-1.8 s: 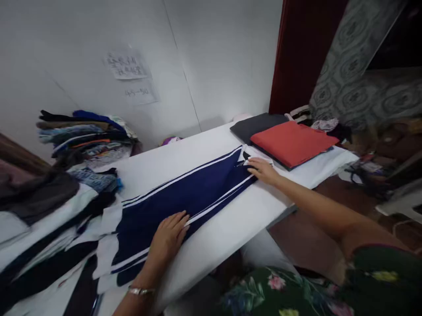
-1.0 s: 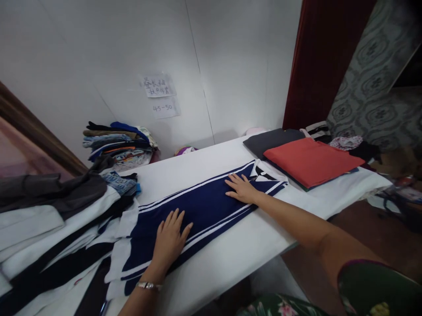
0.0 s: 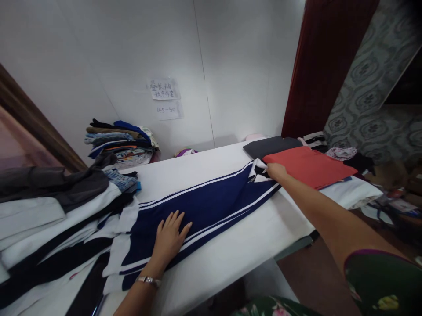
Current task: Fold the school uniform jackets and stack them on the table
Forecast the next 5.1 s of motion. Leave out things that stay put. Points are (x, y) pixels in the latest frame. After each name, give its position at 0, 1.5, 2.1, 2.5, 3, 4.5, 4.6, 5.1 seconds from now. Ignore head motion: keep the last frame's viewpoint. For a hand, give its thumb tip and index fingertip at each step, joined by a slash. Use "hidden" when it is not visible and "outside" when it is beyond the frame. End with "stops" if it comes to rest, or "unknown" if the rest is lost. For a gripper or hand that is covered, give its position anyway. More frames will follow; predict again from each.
navy school jacket with white stripes and collar: (198, 211) (244, 199) (246, 200) (242, 202) (244, 203) (249, 195) stops
right hand: (267, 170)/(268, 169) (233, 202)/(230, 193) (226, 183)/(222, 177) (227, 184)/(226, 184) (226, 180)/(227, 179) (229, 204)/(224, 196) (229, 207)/(224, 199) (228, 220)/(221, 214)

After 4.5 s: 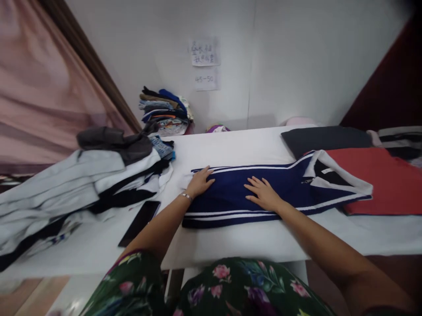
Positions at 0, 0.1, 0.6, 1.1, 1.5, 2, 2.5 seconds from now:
left hand: (212, 179)/(213, 171) (206, 174)/(207, 168) (188, 212)/(184, 203) (185, 211)/(177, 204) (180, 211)/(177, 202) (188, 192)/(194, 184) (195, 195)/(198, 189)
right hand: (248, 195)/(244, 184) (248, 197)/(244, 187) (243, 210)/(238, 202) (240, 218)/(234, 207) (245, 205)/(239, 205) (244, 208)/(240, 205) (247, 205)/(248, 210)

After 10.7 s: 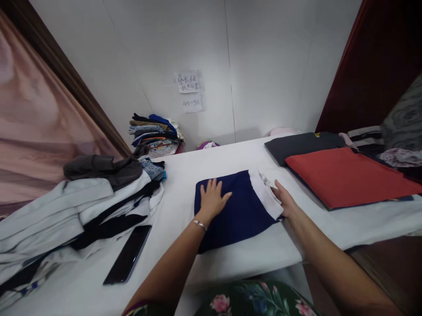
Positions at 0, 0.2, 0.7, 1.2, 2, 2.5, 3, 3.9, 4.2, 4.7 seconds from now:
navy school jacket with white stripes and collar: (235, 208) (235, 209) (237, 212) (235, 212) (224, 194) (222, 192) (222, 193) (220, 194) (224, 195) (224, 197)
left hand: (232, 194)/(222, 184) (221, 197)/(212, 189) (222, 198)/(214, 190) (204, 198)/(200, 194) (196, 188)/(191, 188) (197, 224)/(197, 208) (189, 228)/(200, 209) (208, 195)/(200, 187) (207, 194)/(201, 187) (198, 178)/(198, 182)
right hand: (271, 181)/(259, 186) (261, 183)/(263, 173) (238, 187)/(241, 178) (257, 188)/(260, 180) (250, 182)/(252, 175) (255, 209)/(243, 199) (262, 203)/(245, 200) (229, 189)/(232, 180) (241, 178)/(243, 171) (241, 172)/(247, 170)

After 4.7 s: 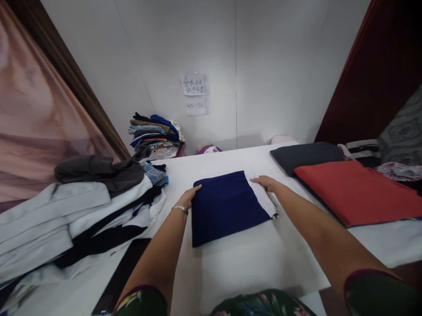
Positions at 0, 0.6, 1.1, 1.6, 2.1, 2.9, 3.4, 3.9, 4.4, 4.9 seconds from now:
navy school jacket with white stripes and collar: (231, 206) (239, 162) (243, 211) (240, 211) stops
left hand: (204, 185)/(204, 189) (194, 178)/(193, 167) (192, 247)/(210, 232) (204, 239)/(210, 231) (210, 236)/(212, 228) (230, 240)/(230, 222) (229, 240)/(229, 222) (229, 240)/(230, 222) (232, 242)/(230, 223) (221, 240)/(229, 224)
right hand: (249, 180)/(254, 178) (277, 165)/(277, 156) (295, 218)/(280, 208) (281, 229)/(270, 221) (286, 209)/(283, 203) (272, 208)/(271, 211) (276, 219)/(271, 220) (275, 190)/(272, 188) (257, 193)/(259, 184) (245, 201)/(242, 192)

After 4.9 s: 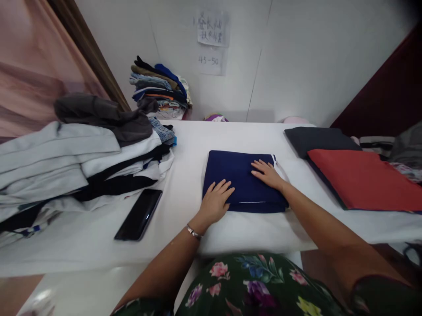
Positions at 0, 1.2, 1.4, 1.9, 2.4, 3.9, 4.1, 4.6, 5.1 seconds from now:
navy school jacket with white stripes and collar: (245, 181) (247, 185) (247, 185) (247, 185) (245, 186) (249, 184) (238, 188) (243, 185) (243, 189)
left hand: (226, 202)/(235, 190) (217, 200)/(224, 183) (229, 175)/(224, 162) (227, 174)/(220, 164) (208, 171)/(211, 166) (211, 146)/(213, 155) (207, 162)/(210, 169) (213, 170)/(210, 173) (211, 170)/(207, 173)
right hand: (253, 173)/(250, 164) (264, 207)/(259, 189) (251, 178)/(252, 163) (256, 169)/(257, 162) (290, 185)/(289, 179) (291, 150)/(287, 158) (280, 166)/(272, 168) (275, 172)/(279, 161) (282, 186)/(282, 179)

